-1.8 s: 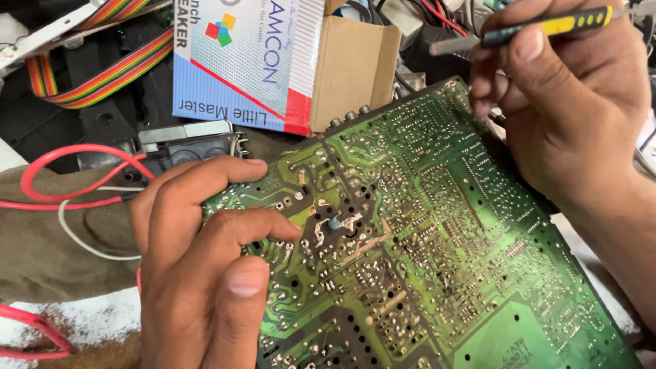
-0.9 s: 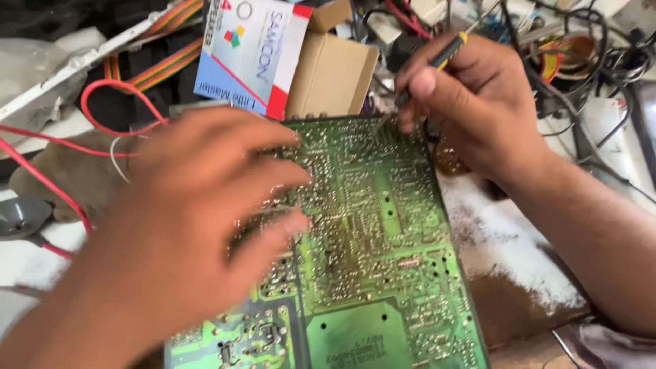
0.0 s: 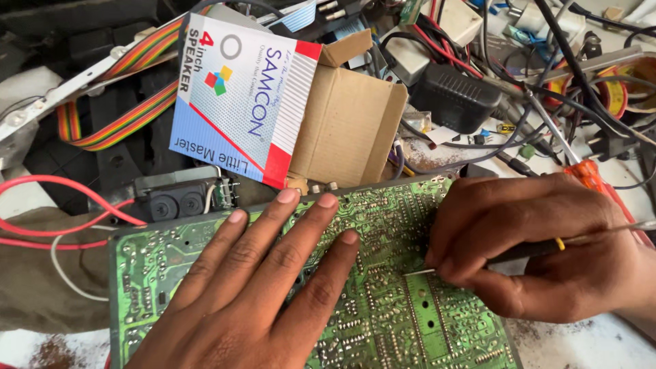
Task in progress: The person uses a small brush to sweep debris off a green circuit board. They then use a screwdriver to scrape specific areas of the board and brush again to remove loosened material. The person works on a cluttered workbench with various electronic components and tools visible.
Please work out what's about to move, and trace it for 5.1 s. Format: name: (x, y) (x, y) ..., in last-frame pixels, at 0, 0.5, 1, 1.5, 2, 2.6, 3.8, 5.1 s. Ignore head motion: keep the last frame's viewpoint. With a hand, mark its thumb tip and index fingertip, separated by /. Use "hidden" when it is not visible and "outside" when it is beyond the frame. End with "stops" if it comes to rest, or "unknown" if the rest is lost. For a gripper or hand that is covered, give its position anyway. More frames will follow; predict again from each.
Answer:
black and yellow metal scraper tool: (518, 251) (505, 255) (523, 252) (511, 257) (522, 252) (509, 259) (505, 255) (519, 227)
left hand: (326, 313)/(341, 237) (330, 311)/(343, 239) (324, 303)/(344, 240) (324, 304)/(344, 237) (326, 304)/(342, 239) (325, 306)/(340, 239) (317, 303)/(343, 237) (324, 305)/(341, 239)
right hand: (470, 292)/(466, 277) (454, 289)/(454, 275) (456, 278)/(461, 272) (455, 288)/(457, 276) (451, 275)/(459, 274) (459, 295)/(457, 280) (449, 296)/(453, 274) (471, 272)/(461, 249)

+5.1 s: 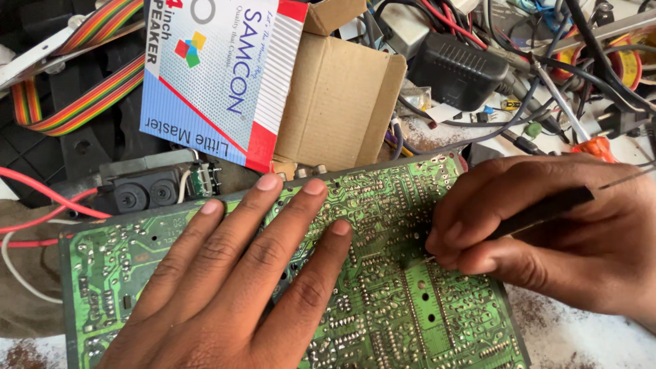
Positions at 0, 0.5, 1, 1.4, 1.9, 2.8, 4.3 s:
black and yellow metal scraper tool: (533, 215) (532, 234) (540, 237) (541, 242) (535, 246) (529, 247) (532, 254)
left hand: (312, 303)/(331, 229) (310, 302)/(329, 229) (307, 307)/(329, 233) (314, 313)/(329, 232) (318, 321)/(329, 230) outside/(329, 229) outside/(326, 230)
right hand: (476, 265)/(466, 240) (455, 292)/(442, 263) (463, 291)/(455, 269) (459, 300)/(447, 269) (453, 297)/(450, 272) (456, 305)/(444, 274) (453, 313)/(443, 282)

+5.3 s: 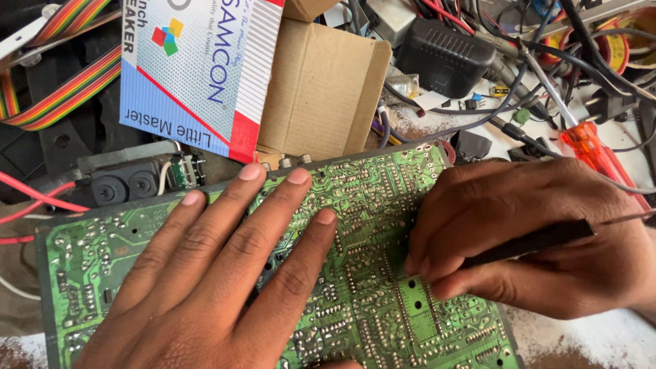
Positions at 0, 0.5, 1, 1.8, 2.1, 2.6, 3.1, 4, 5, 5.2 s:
black and yellow metal scraper tool: (528, 242) (530, 239) (527, 242) (530, 212) (491, 147) (487, 200) (477, 227) (470, 221) (466, 233) (474, 220)
left hand: (349, 354)/(319, 215) (354, 365)/(321, 216) (355, 367)/(317, 217) (367, 329)/(343, 185) (385, 260)/(389, 167) (355, 276)/(353, 199) (327, 301)/(317, 205) (317, 291)/(308, 201) (322, 291)/(312, 199) (324, 292)/(314, 204)
right hand: (450, 303)/(442, 277) (452, 304)/(442, 272) (447, 304)/(444, 274) (459, 256)/(456, 236) (455, 200)/(442, 186) (448, 267)/(439, 252) (433, 302)/(427, 278) (429, 298)/(419, 279) (421, 302)/(414, 278) (433, 293)/(424, 276)

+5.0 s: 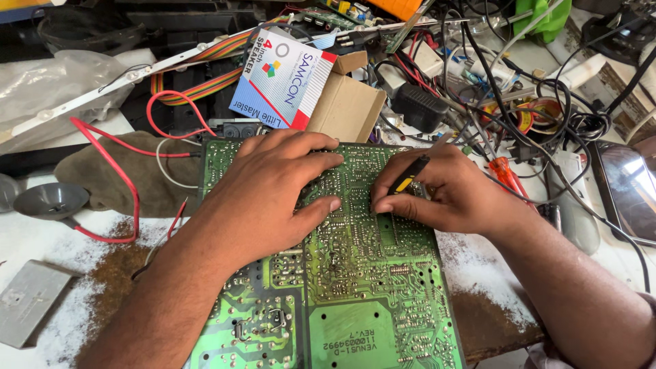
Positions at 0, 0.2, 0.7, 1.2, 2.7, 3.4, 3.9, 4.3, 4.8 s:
black and yellow metal scraper tool: (407, 177) (411, 172) (410, 174) (409, 175) (350, 204) (359, 211) (346, 208) stops
left hand: (335, 206)/(336, 161) (337, 206)/(336, 162) (332, 223)/(332, 215) (336, 222)/(332, 212) (368, 217)/(370, 195) (376, 225)/(370, 205) (366, 221)/(359, 203) stops
right hand: (384, 211)/(382, 202) (391, 208)/(388, 201) (387, 212)/(384, 205) (384, 212)/(382, 202) (375, 238)/(379, 206) (403, 143)/(393, 132) (393, 143)/(386, 133) stops

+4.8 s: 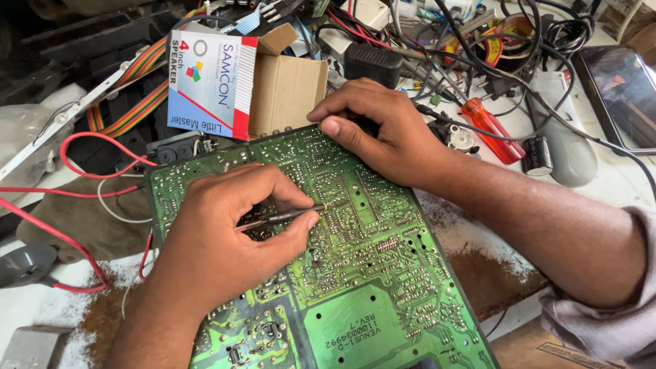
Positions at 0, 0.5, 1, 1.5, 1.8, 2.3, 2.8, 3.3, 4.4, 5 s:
black and yellow metal scraper tool: (284, 216) (279, 219) (283, 216) (282, 220) (280, 221) (280, 200) (294, 202) (305, 207) (288, 206) (286, 206)
left hand: (310, 222)/(297, 205) (305, 222)/(289, 208) (309, 225)/(293, 208) (306, 227)/(293, 210) (303, 227)/(290, 211) (304, 219)/(300, 192) (314, 218)/(307, 191) (318, 223)/(312, 200) (307, 222)/(300, 204) (307, 219)/(301, 198)
right hand: (326, 128)/(319, 118) (324, 130)/(318, 119) (322, 128)/(316, 119) (321, 129)/(315, 120) (322, 132)/(316, 120) (322, 130)/(316, 118) (320, 133)/(315, 119) (320, 132)/(313, 120) (390, 165)/(317, 118) (358, 151)/(356, 136)

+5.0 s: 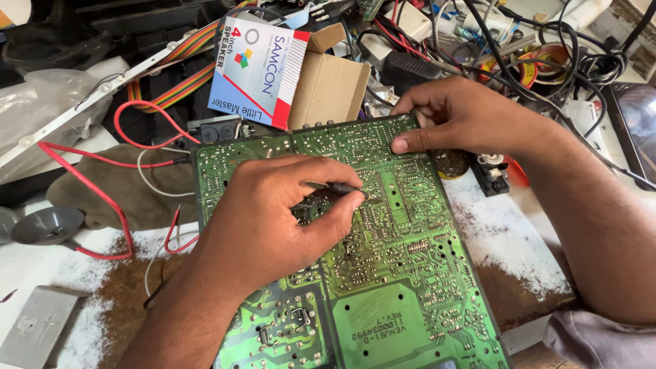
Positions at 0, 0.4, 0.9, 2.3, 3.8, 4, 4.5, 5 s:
black and yellow metal scraper tool: (338, 189) (340, 189) (356, 197) stops
left hand: (357, 203)/(354, 182) (359, 201)/(359, 183) (369, 212)/(366, 192) (373, 209)/(366, 192) (368, 207)/(363, 192) (370, 209)/(366, 195) (371, 212)/(369, 196) (371, 213)/(363, 197)
right hand: (398, 148)/(395, 134) (402, 138)/(387, 102) (393, 141)/(386, 110) stops

